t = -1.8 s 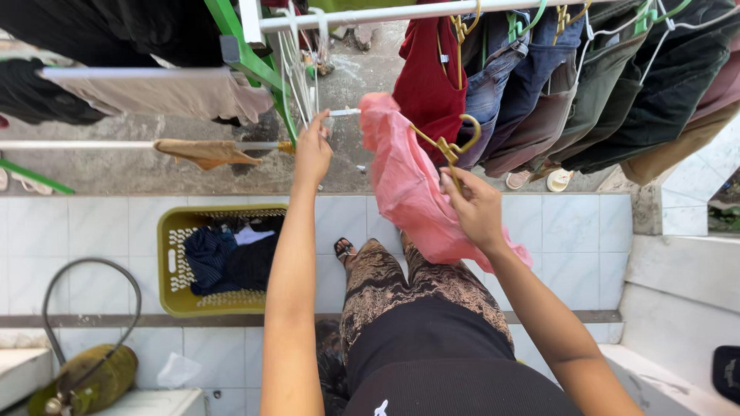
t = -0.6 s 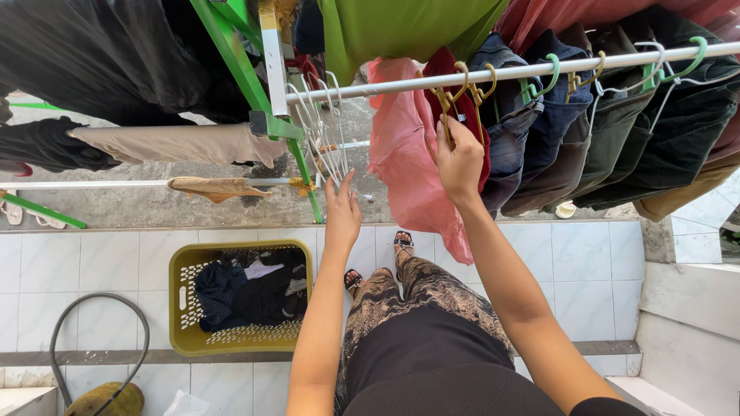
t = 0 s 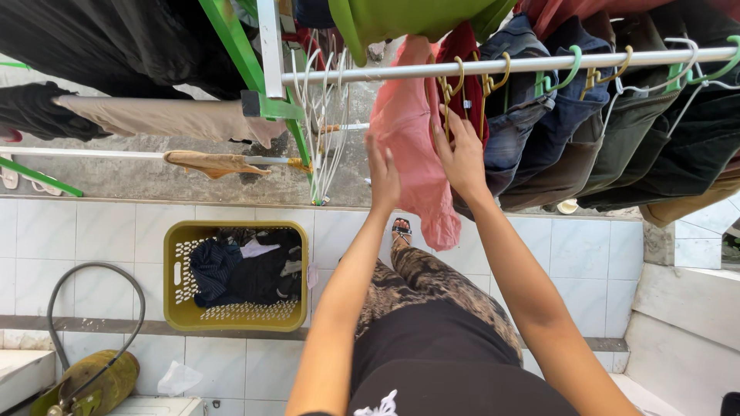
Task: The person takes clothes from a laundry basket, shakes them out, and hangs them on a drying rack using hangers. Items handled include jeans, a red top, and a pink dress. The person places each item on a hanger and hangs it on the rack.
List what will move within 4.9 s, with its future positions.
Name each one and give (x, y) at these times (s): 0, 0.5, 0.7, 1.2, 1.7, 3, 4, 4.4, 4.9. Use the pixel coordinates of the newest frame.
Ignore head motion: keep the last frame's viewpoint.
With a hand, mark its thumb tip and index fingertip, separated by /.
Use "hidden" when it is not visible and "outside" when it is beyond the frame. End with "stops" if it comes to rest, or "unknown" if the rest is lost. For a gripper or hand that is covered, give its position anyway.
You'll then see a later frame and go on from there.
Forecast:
pink garment: (414, 144) (418, 152) (405, 132) (393, 132) (410, 104) (410, 104) (410, 104) (410, 104) hidden
black garment: (261, 277) (261, 277) (261, 277) (261, 277) (261, 277) (261, 277) (252, 292) (268, 294) (256, 300)
left hand: (388, 147)/(370, 127) (405, 158)/(406, 137) (390, 156)/(391, 145) (420, 194)/(393, 160) (395, 233)/(364, 212) (278, 321)/(264, 327) (256, 340)/(260, 330) (296, 313)/(291, 313) (274, 316)/(266, 320)
right hand: (436, 130)/(443, 105) (437, 146)/(454, 119) (409, 160)/(436, 122) (455, 178)/(462, 154) (395, 233)/(392, 204) (252, 292)/(233, 284) (283, 278)/(265, 289) (303, 277)/(294, 275) (227, 287)/(200, 271)

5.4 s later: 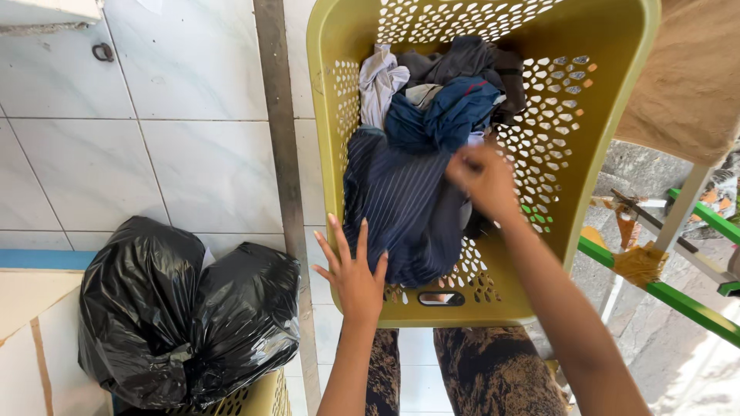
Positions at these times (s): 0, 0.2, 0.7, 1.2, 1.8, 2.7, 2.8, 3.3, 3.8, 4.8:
navy pinstriped garment: (405, 208) (377, 181) stops
teal-blue garment: (445, 112) (458, 92) (473, 243) (486, 256) (486, 256) hidden hidden hidden hidden hidden
dark gray garment: (462, 60) (464, 59) (438, 166) (421, 207) (416, 216) (398, 266) stops
light gray cloth: (423, 94) (423, 94) (469, 102) (462, 114) (462, 136) (443, 231) (439, 243) (439, 243) hidden hidden
pale lilac-white garment: (379, 83) (379, 83) (379, 83) (379, 83) (379, 83) (379, 83) (396, 99) (464, 143) (420, 305) (382, 343)
plain dark navy garment: hidden hidden hidden hidden hidden (431, 115) (427, 116) (432, 120) (418, 213) (432, 211)
left hand: (385, 255)/(365, 221) (376, 257)/(363, 227) (322, 245)/(303, 219) (408, 284)/(400, 259) (392, 286)/(382, 272) (444, 267)/(439, 252) (445, 268)/(441, 253) (438, 284)/(424, 257) (385, 271)/(378, 249) (384, 380)/(365, 341)
right hand: (453, 167)/(460, 158) (441, 98)/(520, 71) (466, 243)/(470, 209) (433, 269)/(429, 260) (438, 182)/(451, 164) (407, 107)/(463, 59) (384, 131)/(429, 86) (457, 176)/(482, 134) (445, 336)/(452, 319) (485, 265)/(483, 262)

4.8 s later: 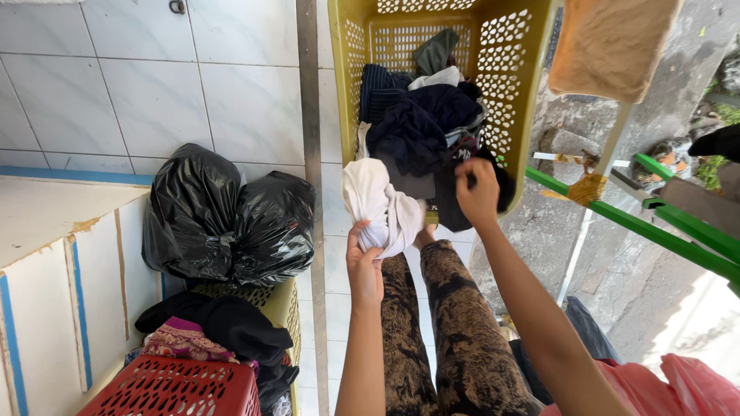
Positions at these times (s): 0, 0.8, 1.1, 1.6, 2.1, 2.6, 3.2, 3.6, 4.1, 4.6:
pale lilac-white garment: (382, 208) (381, 188) (392, 189) (380, 244) stops
plain dark navy garment: (422, 127) (530, 227) (667, 352) hidden hidden outside outside outside outside outside
left hand: (381, 250)/(369, 222) (400, 232)/(395, 213) (423, 219)/(415, 189) unknown
right hand: (459, 169)/(457, 165) (583, 281)/(606, 257) (735, 386)/outside unknown

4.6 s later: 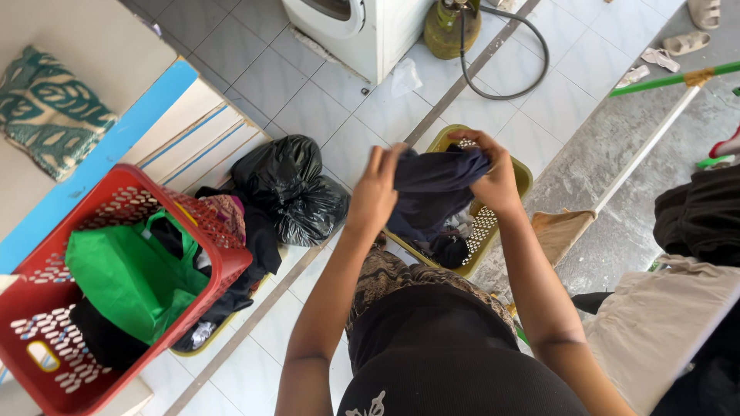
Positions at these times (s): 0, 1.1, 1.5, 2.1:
plain dark navy garment: (434, 185) (390, 208) (375, 183) (375, 173)
left hand: (388, 190)/(400, 146) (376, 177)/(379, 167) (366, 177)/(363, 167) (254, 162)/(255, 174)
right hand: (445, 159)/(449, 131) (421, 158)/(436, 143) (414, 169)/(409, 174) (578, 77)/(567, 100)

